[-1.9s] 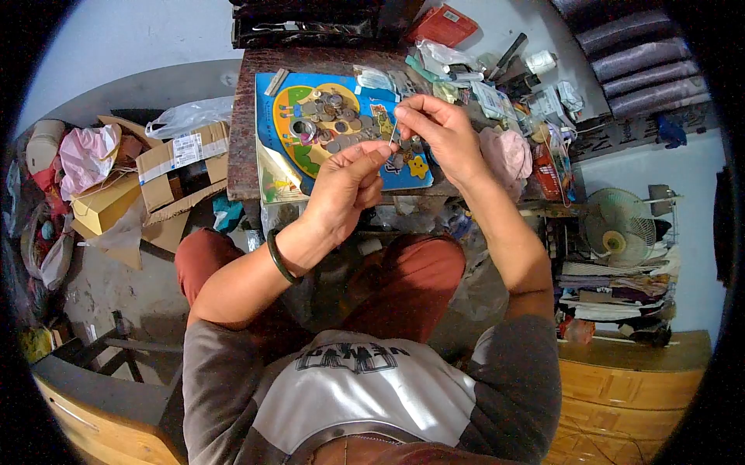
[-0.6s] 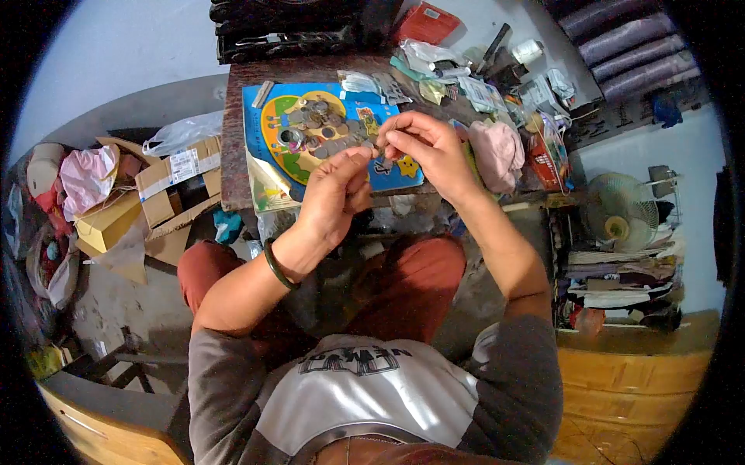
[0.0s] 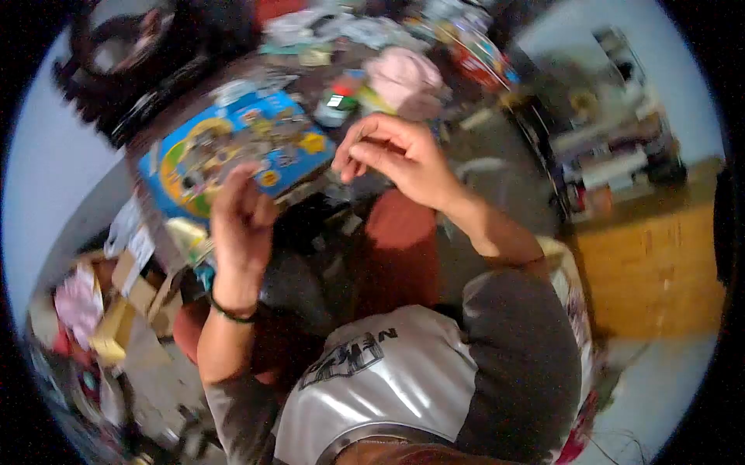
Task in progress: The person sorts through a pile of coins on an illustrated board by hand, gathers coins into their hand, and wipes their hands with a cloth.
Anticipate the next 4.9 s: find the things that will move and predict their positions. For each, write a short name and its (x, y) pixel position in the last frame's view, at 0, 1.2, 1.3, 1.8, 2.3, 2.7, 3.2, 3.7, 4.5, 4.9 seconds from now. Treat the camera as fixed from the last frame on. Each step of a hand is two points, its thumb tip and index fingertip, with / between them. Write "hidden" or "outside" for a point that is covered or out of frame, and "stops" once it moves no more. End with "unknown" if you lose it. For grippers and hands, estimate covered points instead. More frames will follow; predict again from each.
thin metal pick: hidden hidden hidden hidden hidden (259, 132) (258, 140) (256, 133) (241, 123) (187, 56)
left hand: (238, 173)/(251, 169) (299, 190)/(308, 200) (295, 187)/(305, 200) (273, 188)/(285, 201) (271, 176)/(286, 187) (250, 159)/(265, 149) (256, 156)/(260, 159) (251, 160)/(259, 161) (248, 162)/(261, 167) (233, 164)/(244, 170)
right hand: (355, 148)/(348, 151) (455, 177)/(455, 170) (408, 184)/(409, 176) (293, 145)/(284, 143) (289, 155)/(286, 150) (268, 115)/(266, 118) (264, 133)/(260, 135) (267, 72)/(262, 91) (251, 103)/(246, 107) (201, 48)/(200, 50)

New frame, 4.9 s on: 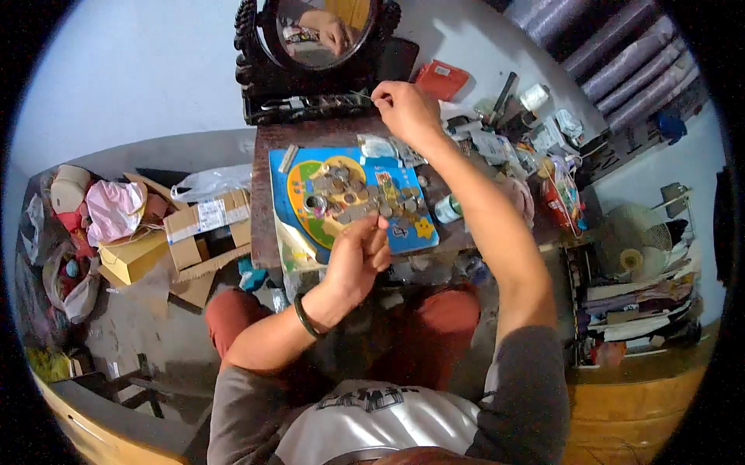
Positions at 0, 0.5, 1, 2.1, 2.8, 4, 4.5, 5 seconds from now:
silver coin: hidden hidden hidden hidden hidden (371, 185) (377, 198) (377, 209)
left hand: (372, 217)/(379, 227) (376, 214)/(384, 226) (394, 238)/(401, 253) (390, 240)/(395, 255) (392, 237)/(398, 253) (378, 225)/(387, 241) (370, 216)/(384, 228) (373, 221)/(378, 220)
right hand: (379, 99)/(376, 98) (368, 93)/(367, 91) (401, 153)/(403, 151) (394, 198)/(389, 193) (388, 188)/(389, 183) (381, 183)/(369, 176) (390, 196)/(373, 189) (389, 210)/(377, 199)

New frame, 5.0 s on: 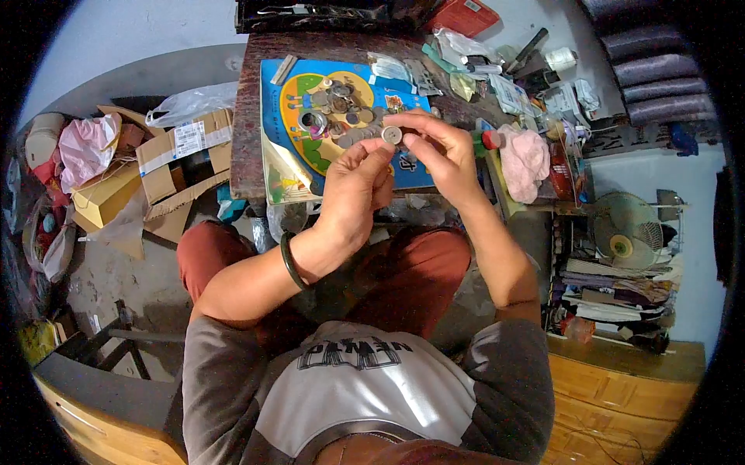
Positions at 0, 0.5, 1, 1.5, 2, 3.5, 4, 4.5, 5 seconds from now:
thin needle: hidden hidden hidden hidden hidden (395, 125) (401, 107) (388, 9) hidden
left hand: (385, 148)/(391, 148) (393, 156)/(400, 175) (375, 148)/(405, 156) (376, 140)/(394, 156) (379, 148)/(391, 156) (381, 125)/(385, 132) (360, 116)/(379, 129) (370, 125)/(387, 141) (369, 128)/(385, 145)
right hand: (406, 138)/(392, 123) (399, 112)/(397, 101) (379, 108)/(381, 105) (397, 119)/(389, 111) (377, 109)/(380, 106) (409, 126)/(413, 121) (427, 99)/(421, 99) (406, 11)/(402, 9) (398, 8)/(399, 7)

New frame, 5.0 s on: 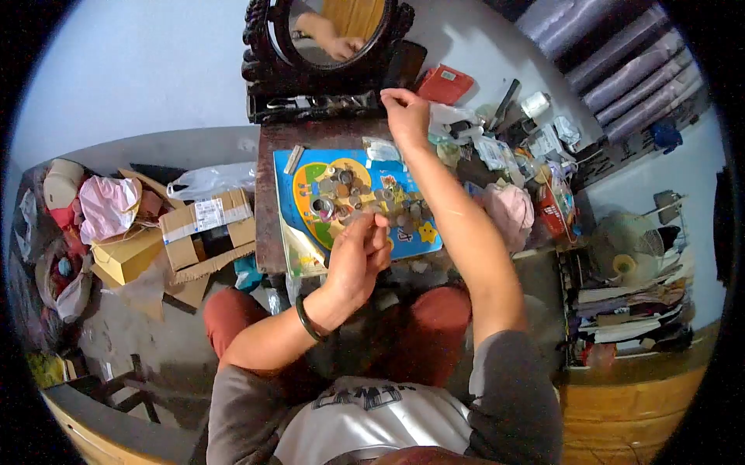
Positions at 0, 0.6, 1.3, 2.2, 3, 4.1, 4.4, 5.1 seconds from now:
handful of coins: hidden hidden hidden (372, 245) hidden (365, 219) (370, 216) (377, 228)
silver coin: hidden hidden hidden hidden (370, 175) (369, 194) hidden hidden
left hand: (368, 212)/(382, 224) (378, 229)/(386, 241) (376, 227)/(386, 239) (364, 219)/(377, 234) (375, 225)/(385, 227) (355, 198)/(372, 207) (361, 192)/(384, 207) (357, 191)/(389, 199)
right hand: (383, 95)/(384, 93) (360, 193)/(361, 183) (347, 196)/(341, 180) (376, 202)/(376, 207) (373, 174)/(371, 176) (376, 196)/(358, 184) (407, 187)/(393, 175) (387, 218)/(389, 208)

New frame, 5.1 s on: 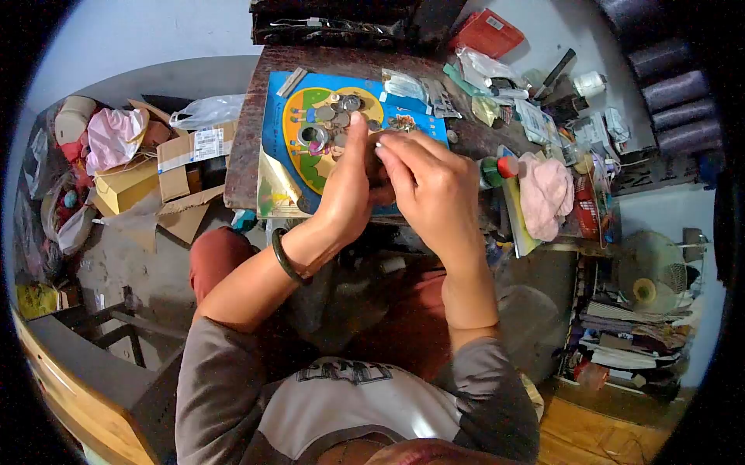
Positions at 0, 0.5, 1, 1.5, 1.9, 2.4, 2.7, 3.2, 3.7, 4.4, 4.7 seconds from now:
handful of coins: (375, 170) hidden hidden hidden hidden (374, 171) (362, 169) (339, 165) hidden hidden hidden
left hand: (354, 118)/(397, 136) (374, 134)/(385, 131) (374, 123)/(385, 144) (375, 130)/(391, 124) (371, 125)/(385, 137) (362, 130)/(386, 145) (304, 97)/(317, 132) (344, 130)/(355, 139) (371, 134)/(377, 137) (392, 145)/(398, 153) (395, 146)/(401, 152)
right hand: (387, 156)/(392, 143) (402, 131)/(403, 147) (403, 136)/(396, 127) (401, 144)/(396, 120) (403, 145)/(397, 114) (399, 142)/(382, 122) (412, 139)/(414, 126) (393, 150)/(399, 138) (410, 135)/(404, 126) (406, 141)/(402, 138) (411, 129)/(409, 138)

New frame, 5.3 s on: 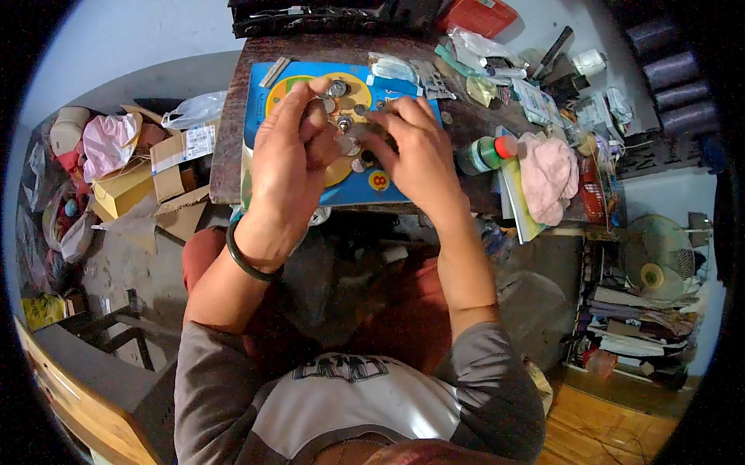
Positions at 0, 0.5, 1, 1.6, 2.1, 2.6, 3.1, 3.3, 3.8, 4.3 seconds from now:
pink cloth: (547, 177) (547, 177) (547, 177) (547, 177) (547, 177) (547, 177) (547, 177) (547, 177) (547, 177) (586, 223)
handful of coins: (312, 130) (309, 139) (332, 150) (327, 143) (322, 137) (324, 139) (335, 145) (342, 156) (356, 178) (388, 284)
silver coin: hidden hidden (397, 115) (372, 126) hidden hidden hidden hidden hidden hidden
left hand: (302, 87)/(321, 98) (304, 104)/(324, 107) (344, 111)/(355, 108) (371, 119)/(377, 140) (315, 91)/(326, 119) (307, 101)/(343, 113) (320, 105)/(359, 115) (331, 113)/(367, 123) (364, 132)/(354, 173) (379, 250)/(405, 230)
right hand: (373, 134)/(376, 116) (366, 143)/(372, 126) (396, 106)/(400, 108) (388, 130)/(375, 117) (385, 135)/(386, 114) (386, 136)/(386, 120) (390, 133)/(390, 123) (407, 114)/(406, 110) (555, 181)/(599, 161) (584, 220)/(616, 211)

